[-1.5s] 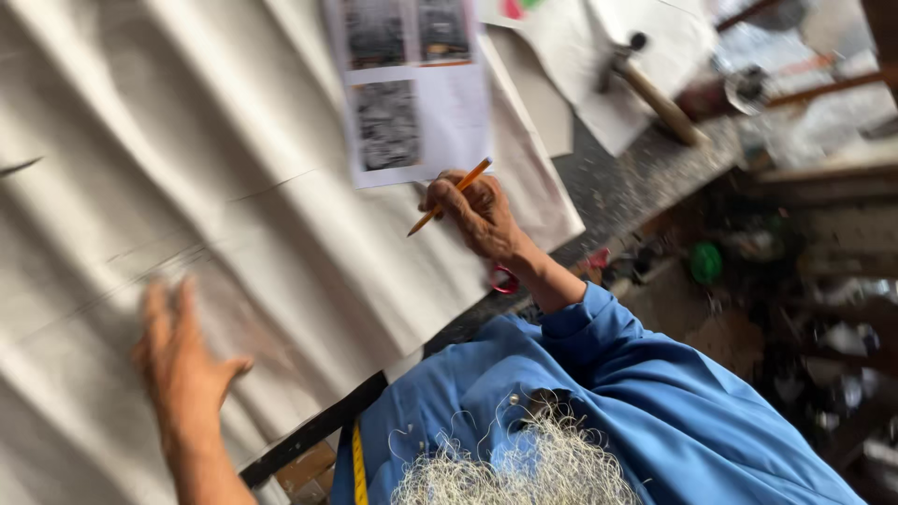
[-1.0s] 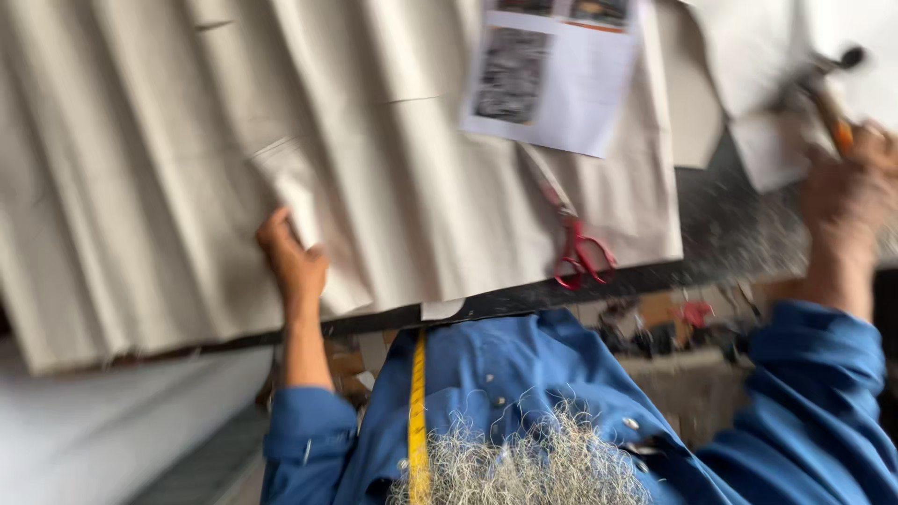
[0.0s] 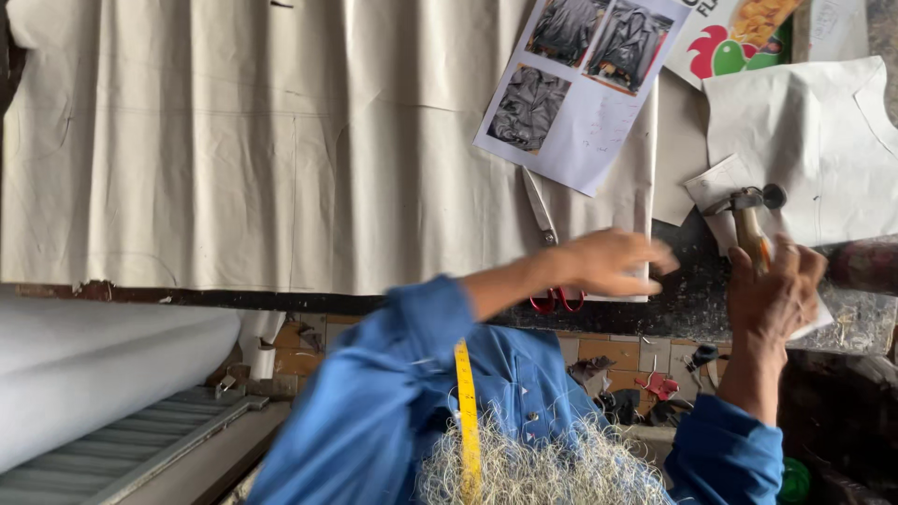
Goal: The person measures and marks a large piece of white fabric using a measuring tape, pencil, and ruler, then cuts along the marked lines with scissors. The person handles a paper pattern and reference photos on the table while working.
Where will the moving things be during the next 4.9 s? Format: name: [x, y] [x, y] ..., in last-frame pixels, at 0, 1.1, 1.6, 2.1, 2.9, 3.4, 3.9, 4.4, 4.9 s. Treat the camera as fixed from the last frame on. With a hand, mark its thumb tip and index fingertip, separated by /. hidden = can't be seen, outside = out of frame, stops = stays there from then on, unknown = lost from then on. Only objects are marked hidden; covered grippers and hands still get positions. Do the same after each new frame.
orange pencil: [765, 252] [439, 333] [276, 249] [290, 278] [333, 284] [394, 281] [470, 246] [406, 263] [327, 285]
wooden-handled hammer: [754, 241] [718, 222] stops
yellow measuring tape: [467, 418] [241, 366] [159, 300] [212, 294] [280, 325] [188, 341] [234, 326] [192, 446] [256, 332]
left hand: [651, 293]/[668, 268] [314, 322]/[325, 315] [275, 284]/[269, 271] [194, 272]/[197, 270] [242, 286]/[252, 281] [251, 269]/[260, 262] [337, 263]/[345, 273] [292, 344]/[291, 349] [214, 369]/[230, 364]
right hand: [735, 252]/[771, 250] [414, 346]/[428, 355] [245, 276]/[276, 237] [278, 284]/[277, 277] [314, 291]/[326, 279] [369, 288]/[389, 273] [451, 254]/[450, 245] [313, 383]/[301, 384] [315, 327]/[321, 308]

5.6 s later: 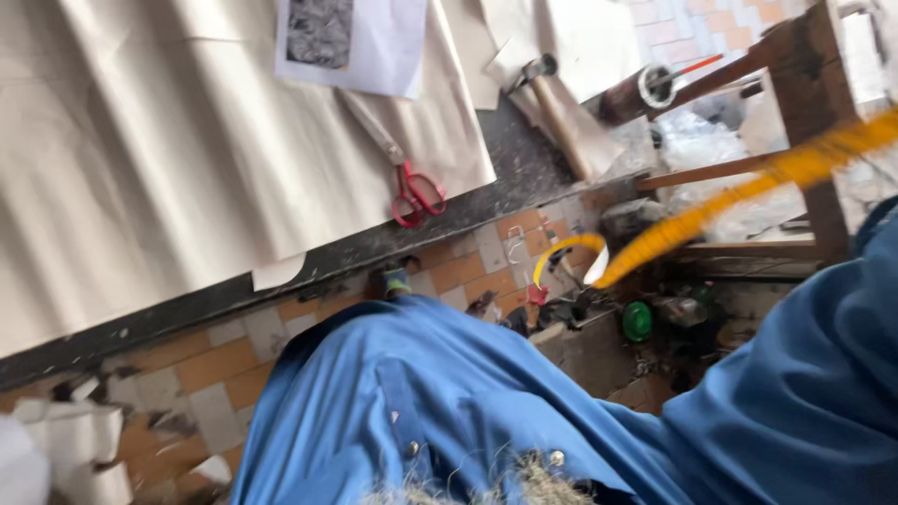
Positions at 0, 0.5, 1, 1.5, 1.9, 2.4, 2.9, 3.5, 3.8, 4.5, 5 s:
orange pencil: hidden hidden hidden hidden [587, 85] [581, 98] [565, 51] [56, 284] [43, 253] [19, 191] [14, 192]
large paper bodice pattern: [568, 35] [568, 35] [568, 35] [568, 35] [568, 35] outside outside outside outside outside outside
wooden-handled hammer: [556, 115] [556, 115] [556, 115] [556, 115] [633, 16] [604, 39] [552, 48] [539, 97] stops
yellow measuring tape: [737, 196] [738, 62] [680, 29] [621, 316] outside stops
left hand: [286, 285]/[274, 271] [277, 299]/[257, 280] [280, 292]/[255, 264] [245, 327]/[221, 291] [457, 49]/[446, 15] outside [270, 95]/[251, 91] outside outside [8, 317]/outside [13, 318]/outside
right hand: [668, 74]/[686, 33] [708, 36]/[728, 12] outside [607, 46]/[622, 30] [568, 97]/[593, 77] [569, 100]/[587, 80] [538, 69]/[551, 53] [68, 269]/outside outside [20, 237]/[25, 215] [14, 239]/[9, 211]

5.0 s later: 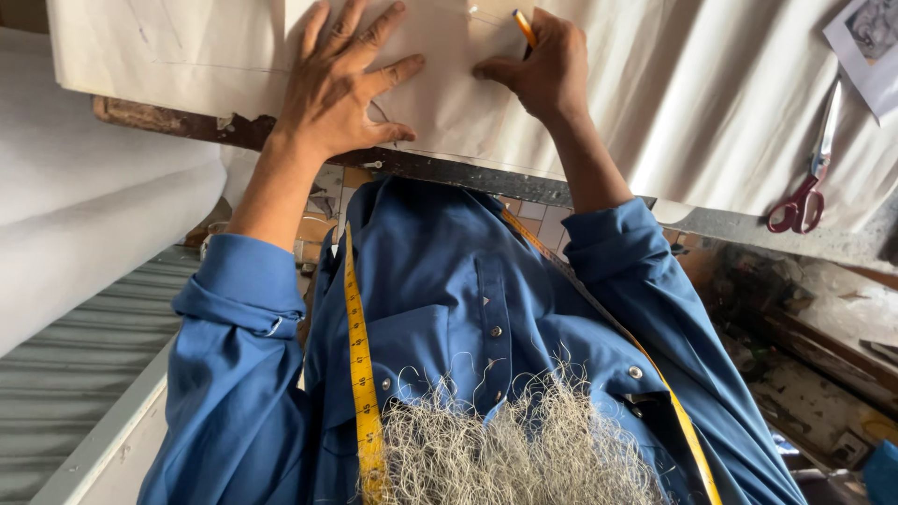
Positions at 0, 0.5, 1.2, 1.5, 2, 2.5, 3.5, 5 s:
orange pencil: [525, 28] [528, 31] [556, 195] [541, 192] [542, 195] [566, 179] [896, 312] outside
large paper bodice pattern: [407, 63] [404, 48] [407, 39] [410, 39] [411, 40] [411, 22] outside outside
left hand: [408, 138]/[413, 71] [431, 131]/[459, 101] [435, 137]/[497, 132] [440, 139]/[498, 133] [435, 137]/[499, 131] [443, 129]/[505, 121] [553, 80]/[534, 8] [865, 251]/outside
right hand: [476, 69]/[498, 39] [480, 67]/[526, 47] [546, 175]/[536, 165] [524, 177]/[525, 161] [524, 178]/[525, 166] [559, 165]/[545, 157] [830, 315]/[824, 278] outside

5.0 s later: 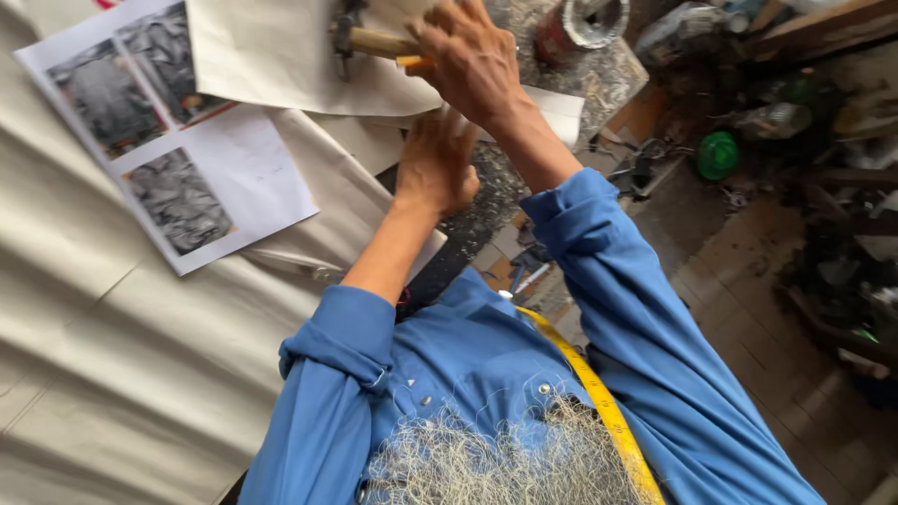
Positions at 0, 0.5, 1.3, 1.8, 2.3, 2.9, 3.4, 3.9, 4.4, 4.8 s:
orange pencil: [413, 62] [584, 190] [297, 383] [162, 469] [175, 452] outside [152, 481] [167, 458] stops
narrow paper pattern strip: [512, 119] [490, 178] [194, 361] outside [64, 476] [51, 481] [78, 456] [89, 446] [100, 448] [78, 440]
wooden-handled hammer: [393, 45] [34, 374] stops
left hand: [462, 171]/[469, 122] [487, 240]/[493, 187] [203, 375]/[213, 357] outside [67, 486]/[47, 475] [37, 450]/outside [64, 425]/outside [144, 484]/[75, 431] stops
right hand: [418, 61]/[427, 27] [554, 177]/[589, 169] [254, 359]/[263, 363] outside/[146, 474] [148, 485]/[156, 458] outside [153, 484]/[112, 474] [172, 453]/[127, 462] [167, 460]/[135, 456] [175, 460]/[135, 459]

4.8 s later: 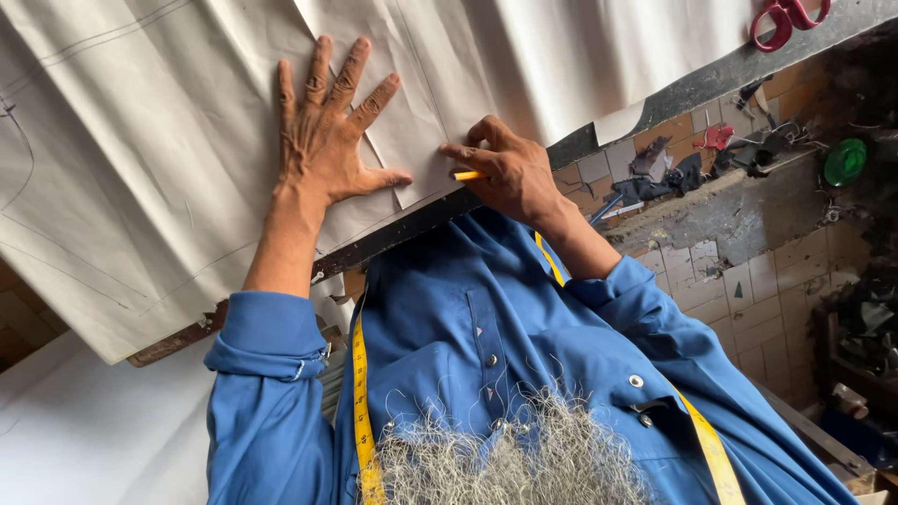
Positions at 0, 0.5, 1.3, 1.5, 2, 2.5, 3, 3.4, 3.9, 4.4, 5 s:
orange pencil: [467, 175] [469, 178] [469, 183] [471, 185] [459, 210] [513, 103] [432, 167] [437, 172] [435, 144] [425, 117] [406, 6]
narrow paper pattern strip: [397, 91] [393, 83] [394, 85] [395, 85] [401, 86] [397, 90] [439, 82] [439, 76] [437, 79] [423, 92] [427, 87]
left hand: [407, 187]/[403, 77] [409, 183]/[403, 76] [409, 155]/[392, 15] [412, 157]/[394, 12] [414, 106]/[409, 52] [463, 160]/[432, 124] [500, 137]/[476, 114] [506, 143]/[479, 113] [505, 147]/[475, 122] [497, 150]/[461, 118] [492, 160]/[458, 116]
right hand: [464, 177]/[442, 149] [459, 180]/[442, 149] [461, 181]/[441, 152] [461, 184]/[442, 153] [456, 203]/[445, 178] [503, 110]/[494, 111] [435, 190]/[428, 188] [446, 189]/[434, 188] [434, 166]/[426, 160] [420, 139]/[408, 132] [389, 40]/[381, 34]

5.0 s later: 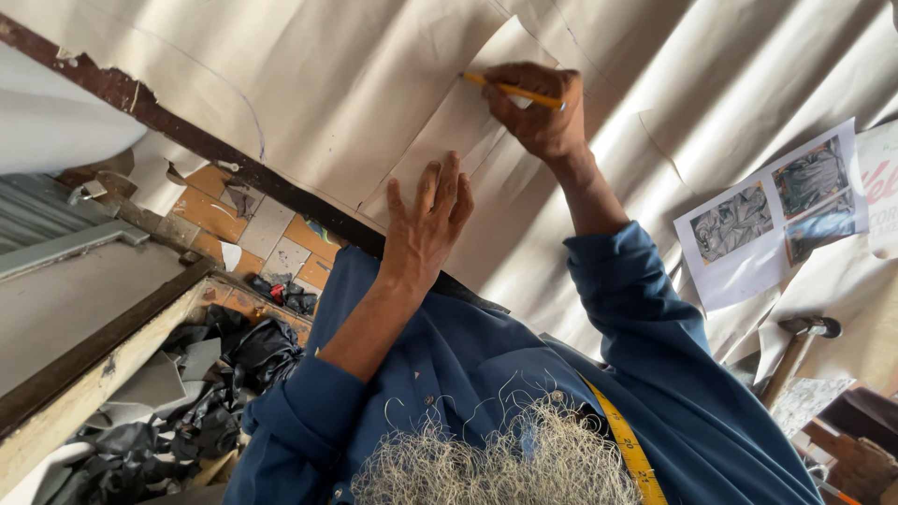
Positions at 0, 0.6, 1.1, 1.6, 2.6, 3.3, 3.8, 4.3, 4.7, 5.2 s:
orange pencil: [514, 91] [525, 73] [553, 32] [555, 24] [554, 14] [545, 32] [633, 138] [617, 182] [601, 165] [619, 128]
narrow paper pattern strip: [463, 137] [460, 131] [460, 132] [457, 132] [462, 135] [453, 144] [499, 146] [446, 134] [470, 75] [471, 67]
left hand: [442, 223]/[459, 176] [440, 226]/[462, 173] [439, 221]/[463, 175] [440, 219]/[461, 178] [438, 212]/[462, 176] [433, 213]/[461, 178] [445, 224]/[467, 190] [446, 161]/[481, 98] [473, 119]/[523, 19] [488, 104]/outside
right hand: [484, 90]/[484, 81] [504, 60]/[508, 52] [529, 24]/[533, 13] [535, 8]/outside outside [524, 53]/[541, 0] [639, 121]/[627, 100] [624, 163]/[605, 133] [603, 150]/[581, 132] [641, 119]/[609, 99]

